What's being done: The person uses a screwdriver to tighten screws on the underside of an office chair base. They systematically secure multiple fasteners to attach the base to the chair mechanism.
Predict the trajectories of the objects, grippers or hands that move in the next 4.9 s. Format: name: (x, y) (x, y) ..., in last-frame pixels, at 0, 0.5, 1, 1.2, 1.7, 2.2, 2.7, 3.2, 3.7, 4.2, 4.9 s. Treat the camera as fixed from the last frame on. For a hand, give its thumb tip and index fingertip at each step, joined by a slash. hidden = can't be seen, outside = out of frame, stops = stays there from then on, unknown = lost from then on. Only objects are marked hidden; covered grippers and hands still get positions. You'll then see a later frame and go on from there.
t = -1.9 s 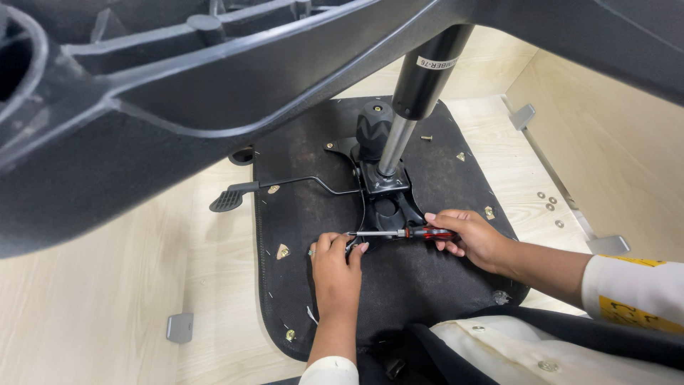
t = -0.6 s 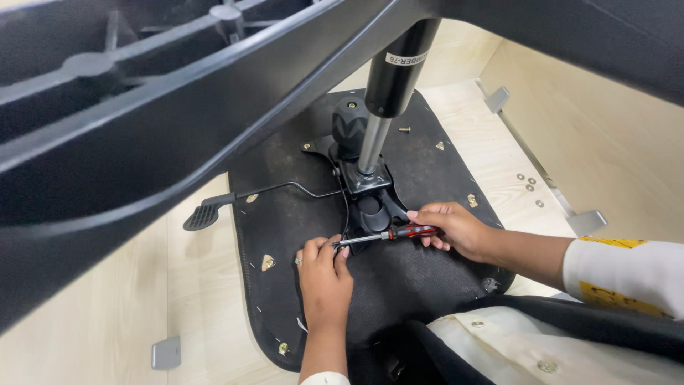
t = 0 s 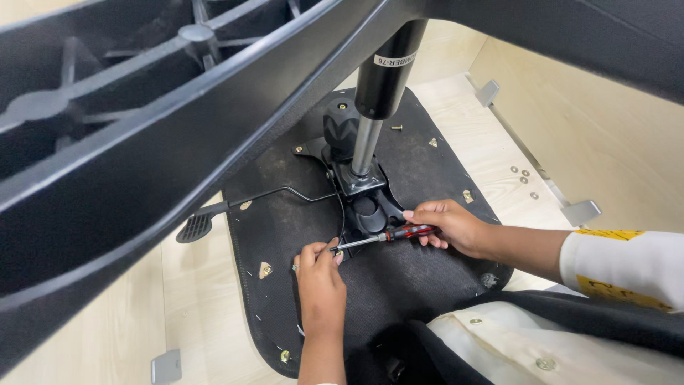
red and black screwdriver: (391, 234) (391, 235) (391, 237) (390, 236) (394, 236) (394, 231) (396, 230) (396, 230) (397, 227) (391, 215) (382, 224)
left hand: (339, 256)/(336, 242) (346, 251)/(336, 244) (344, 254)/(324, 243) (340, 254)/(326, 254) (339, 257)/(326, 255) (347, 259)/(337, 250) (334, 257)/(331, 253) (342, 254)/(334, 255) (343, 259)/(325, 248) (343, 258)/(329, 249) (330, 258)/(328, 244)
right hand: (407, 212)/(419, 228) (407, 214)/(418, 230) (406, 215)/(418, 231) (405, 214)/(415, 231) (409, 213)/(412, 231) (411, 210)/(418, 227) (413, 208)/(419, 227) (413, 209)/(419, 226) (416, 206)/(419, 224) (413, 196)/(411, 214) (390, 232)/(394, 212)

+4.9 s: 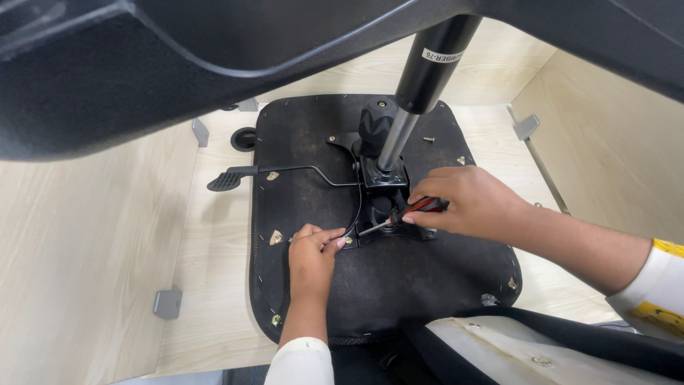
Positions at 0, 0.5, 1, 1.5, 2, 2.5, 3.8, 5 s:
red and black screwdriver: (404, 214) (394, 215) (394, 214) (390, 218) (377, 210) (369, 209) (371, 210) (378, 198)
left hand: (345, 243)/(344, 229) (348, 245)/(345, 229) (347, 245)/(344, 228) (341, 238)/(343, 229) (358, 238)/(354, 234) stops
right hand: (411, 222)/(417, 205) (399, 225)/(399, 206) (396, 224)/(398, 207) (397, 233)/(395, 217) (377, 222)/(375, 189) (368, 199)/(396, 183) (374, 200)/(408, 193) (372, 213)/(365, 180)

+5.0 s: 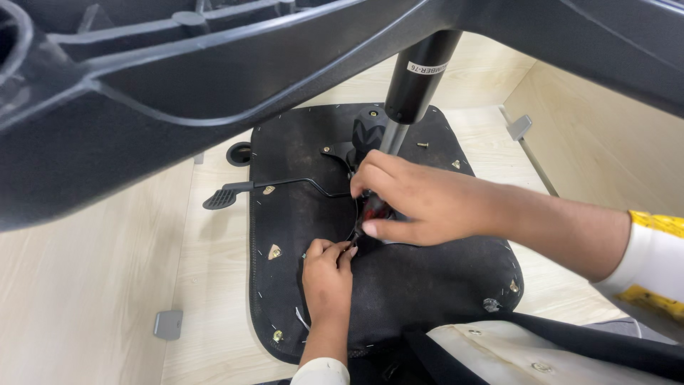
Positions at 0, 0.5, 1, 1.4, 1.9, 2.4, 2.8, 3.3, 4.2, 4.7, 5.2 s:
red and black screwdriver: (370, 214) (369, 227) (379, 213) (382, 214) (371, 219) (369, 227) (358, 234) (367, 225) (370, 231) (372, 233) (390, 216)
left hand: (352, 248)/(348, 245) (352, 249)/(349, 243) (351, 250)/(349, 243) (352, 249)/(349, 241) (352, 251)/(346, 238) (351, 252)/(343, 237) (346, 251)/(341, 238) (345, 251)/(341, 240) (346, 250)/(342, 239) (329, 248)/(335, 233) (375, 255)/(362, 229)
right hand: (363, 230)/(356, 196) (375, 224)/(414, 207) (381, 224)/(404, 201) (402, 220)/(383, 203) (376, 233)/(384, 211) (381, 240)/(375, 223) (369, 247)/(375, 229) (362, 219)/(379, 216) (383, 243)/(375, 227) (376, 246)/(375, 231) (392, 223)/(404, 210)

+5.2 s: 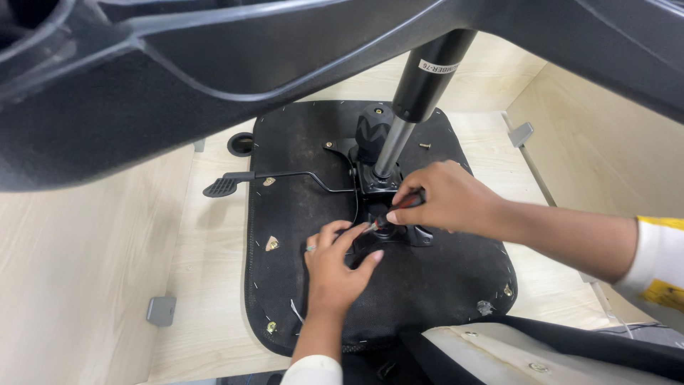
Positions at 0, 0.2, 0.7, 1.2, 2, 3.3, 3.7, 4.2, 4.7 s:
red and black screwdriver: (393, 213) (385, 235) (365, 227) (361, 219) (378, 209) (410, 209) (412, 211) (427, 224) (426, 225)
brass screw: (425, 145) (425, 145) (424, 173) (424, 196) (429, 241) hidden hidden hidden hidden
left hand: (376, 251)/(364, 225) (358, 245)/(362, 238) (351, 236)/(356, 234) (358, 233)/(373, 238) (387, 221)/(397, 213) (406, 224)/(414, 221) (404, 232)/(415, 223) (405, 241)/(413, 230) (405, 244)/(413, 232)
right hand: (395, 220)/(408, 208) (416, 206)/(403, 218) (424, 167)/(425, 130) (433, 202)/(425, 196) (435, 237)/(432, 238) (424, 237)/(444, 245) (423, 246)/(429, 234) (427, 247)/(426, 241) (431, 249)/(432, 246)

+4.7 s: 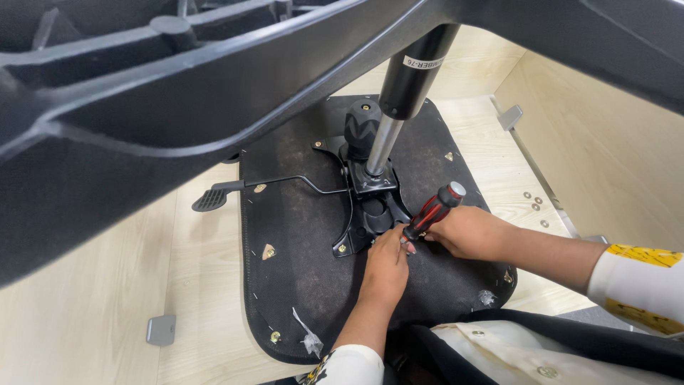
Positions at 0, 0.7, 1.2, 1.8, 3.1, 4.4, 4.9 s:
red and black screwdriver: (424, 220) (421, 216) (420, 214) (422, 213) (426, 214) (480, 209) (481, 206)
left hand: (405, 241)/(412, 228) (401, 241)/(411, 225) (402, 238)/(409, 229) (405, 237)/(410, 224) (424, 232)/(415, 231) (431, 236)/(425, 232) (438, 236)/(432, 231)
right hand: (431, 243)/(432, 239) (421, 241)/(421, 227) (427, 239)/(414, 228) (420, 235)/(419, 225) (430, 235)/(435, 229) (462, 213)/(460, 213) (461, 211)/(459, 211)

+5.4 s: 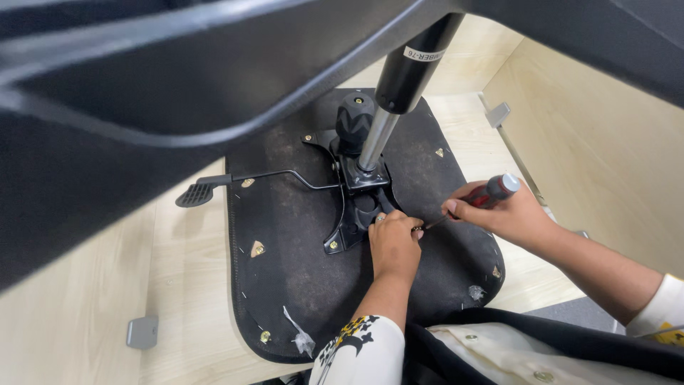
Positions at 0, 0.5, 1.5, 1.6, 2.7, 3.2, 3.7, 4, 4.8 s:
red and black screwdriver: (468, 202) (471, 202) (465, 192) (465, 192) (468, 201) (465, 201) (459, 196) (456, 186) (459, 191)
left hand: (418, 232)/(421, 225) (425, 229)/(422, 225) (420, 227)/(421, 216) (419, 228)/(420, 216) (413, 220)/(420, 218) (412, 223)/(420, 218) (423, 224)/(434, 216) (418, 228)/(430, 219) (429, 223)/(428, 222)
right hand: (451, 208)/(449, 208) (454, 206)/(449, 206) (447, 197)/(447, 198) (449, 198)/(448, 199) (450, 206)/(448, 206) (446, 205)/(445, 206) (437, 207)/(437, 202) (465, 190)/(459, 136) (461, 170)/(487, 163)

